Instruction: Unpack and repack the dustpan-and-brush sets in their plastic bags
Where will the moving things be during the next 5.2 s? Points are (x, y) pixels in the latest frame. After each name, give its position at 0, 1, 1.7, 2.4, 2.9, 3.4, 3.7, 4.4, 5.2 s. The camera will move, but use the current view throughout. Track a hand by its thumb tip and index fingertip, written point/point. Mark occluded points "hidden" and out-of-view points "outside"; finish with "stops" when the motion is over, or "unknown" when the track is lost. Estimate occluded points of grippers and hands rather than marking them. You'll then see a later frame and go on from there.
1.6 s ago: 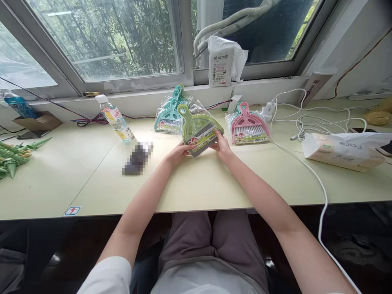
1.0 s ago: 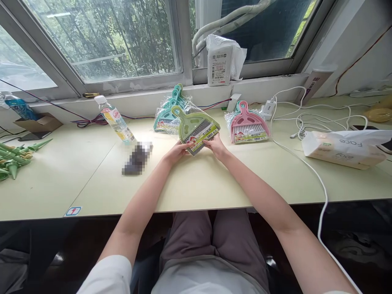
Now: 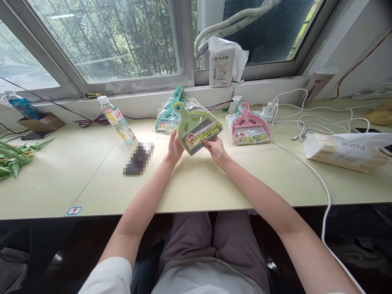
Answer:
green dustpan-and-brush set in plastic bag: (198, 130) (188, 136) (201, 128) (201, 131) (200, 131) (190, 128) (191, 128) (192, 130) (196, 133)
left hand: (179, 129)/(191, 128) (177, 129)/(193, 131) (177, 128)/(195, 131) (193, 139)/(194, 135) (192, 140)/(195, 136) (181, 136)/(185, 132) (180, 135)/(184, 132) (183, 137)/(187, 134) (188, 143)/(190, 137)
right hand: (201, 138)/(206, 134) (195, 145)/(197, 140) (204, 137)/(208, 134) (204, 140)/(207, 135) (204, 139)/(206, 135) (221, 133)/(215, 130) (216, 134)/(214, 120) (212, 129)/(208, 130) (213, 129)/(210, 131)

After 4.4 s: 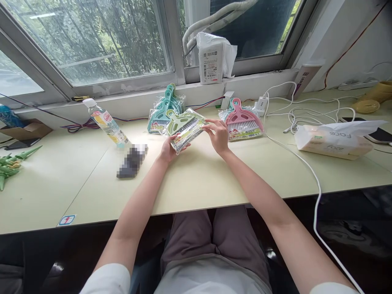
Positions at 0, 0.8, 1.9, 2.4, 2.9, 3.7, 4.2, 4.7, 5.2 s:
green dustpan-and-brush set in plastic bag: (185, 129) (189, 132) (191, 133) (193, 133) (197, 128) (192, 130) stops
left hand: (177, 137)/(180, 133) (181, 143)/(184, 136) (187, 149)/(190, 140) (188, 146)/(191, 140) (187, 142)/(182, 128) (183, 139)/(182, 137) stops
right hand: (204, 127)/(201, 128) (206, 127)/(203, 129) (205, 130)/(204, 130) (205, 133)/(208, 120) (211, 131)/(213, 121) (205, 132)/(208, 124) (200, 137)/(205, 126) (202, 136)/(204, 125) (204, 137)/(206, 127)

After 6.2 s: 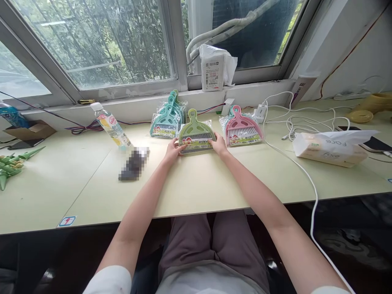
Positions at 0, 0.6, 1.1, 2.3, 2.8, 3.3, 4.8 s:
green dustpan-and-brush set in plastic bag: (196, 136) (241, 140) (250, 130) (244, 133) (242, 133) (248, 131) (243, 132)
teal dustpan-and-brush set: (165, 127) (165, 127) (165, 127) (174, 141) (179, 141) hidden (187, 143)
clear plastic bag: hidden hidden (163, 127) (174, 142) (178, 142) hidden (186, 144)
left hand: (188, 145)/(182, 139) (187, 140)/(188, 139) (173, 148)/(173, 140) (186, 147)/(189, 148) (171, 145)/(168, 138) unknown
right hand: (208, 140)/(209, 132) (253, 140)/(253, 132) (261, 137)/(265, 131) (260, 132)/(266, 127) (258, 128)/(262, 122) (234, 127)/(238, 119) (210, 137)/(204, 130)

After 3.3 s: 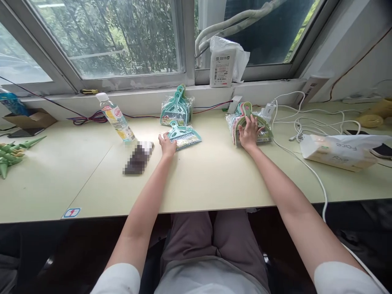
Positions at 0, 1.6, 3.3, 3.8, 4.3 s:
green dustpan-and-brush set in plastic bag: (258, 130) (253, 131) (249, 125) (246, 124) (240, 111)
stack of bagged pink and teal dustpan sets: (241, 121) (241, 121) (241, 121) (241, 121) (240, 93)
right hand: (242, 125)/(246, 117) (218, 134)/(212, 128) (262, 120)/(264, 117) (256, 118)/(255, 115) (247, 110)/(255, 102)

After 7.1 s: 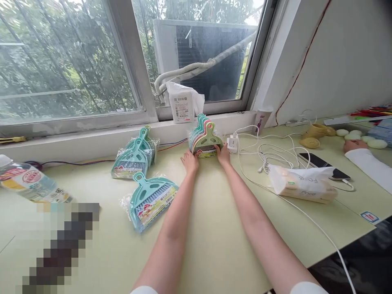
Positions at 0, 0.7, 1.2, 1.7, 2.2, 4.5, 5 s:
stack of bagged pink and teal dustpan sets: (201, 136) (201, 137) (199, 138) (201, 139) (201, 140) (195, 141) (195, 141)
left hand: (196, 153)/(189, 150) (197, 155)/(188, 148) (194, 157)/(192, 152) (192, 161)/(192, 151) (196, 161)/(194, 150) (218, 246)/(223, 235) (213, 238)/(220, 231)
right hand: (216, 143)/(222, 142) (215, 146)/(229, 138) (222, 149)/(227, 141) (224, 150)/(225, 143) (224, 149)/(224, 143) unknown

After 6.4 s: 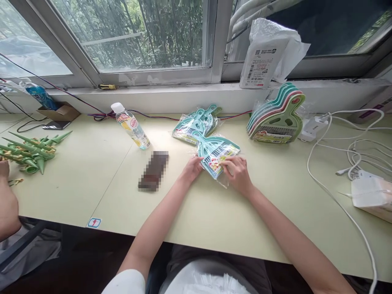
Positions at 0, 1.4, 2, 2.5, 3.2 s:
teal dustpan-and-brush set: (217, 154) (225, 152) (222, 160) (223, 160) (235, 149)
clear plastic bag: (217, 158) (221, 155) (213, 159) (206, 160) (185, 147)
left hand: (205, 158)/(206, 152) (205, 154)/(209, 148) (208, 149)/(204, 139) (209, 143)/(207, 139) (204, 141)/(203, 136)
right hand: (225, 165)/(221, 163) (233, 159)/(234, 154) (234, 162)/(233, 154) (234, 163)/(233, 154) (244, 155)/(244, 149)

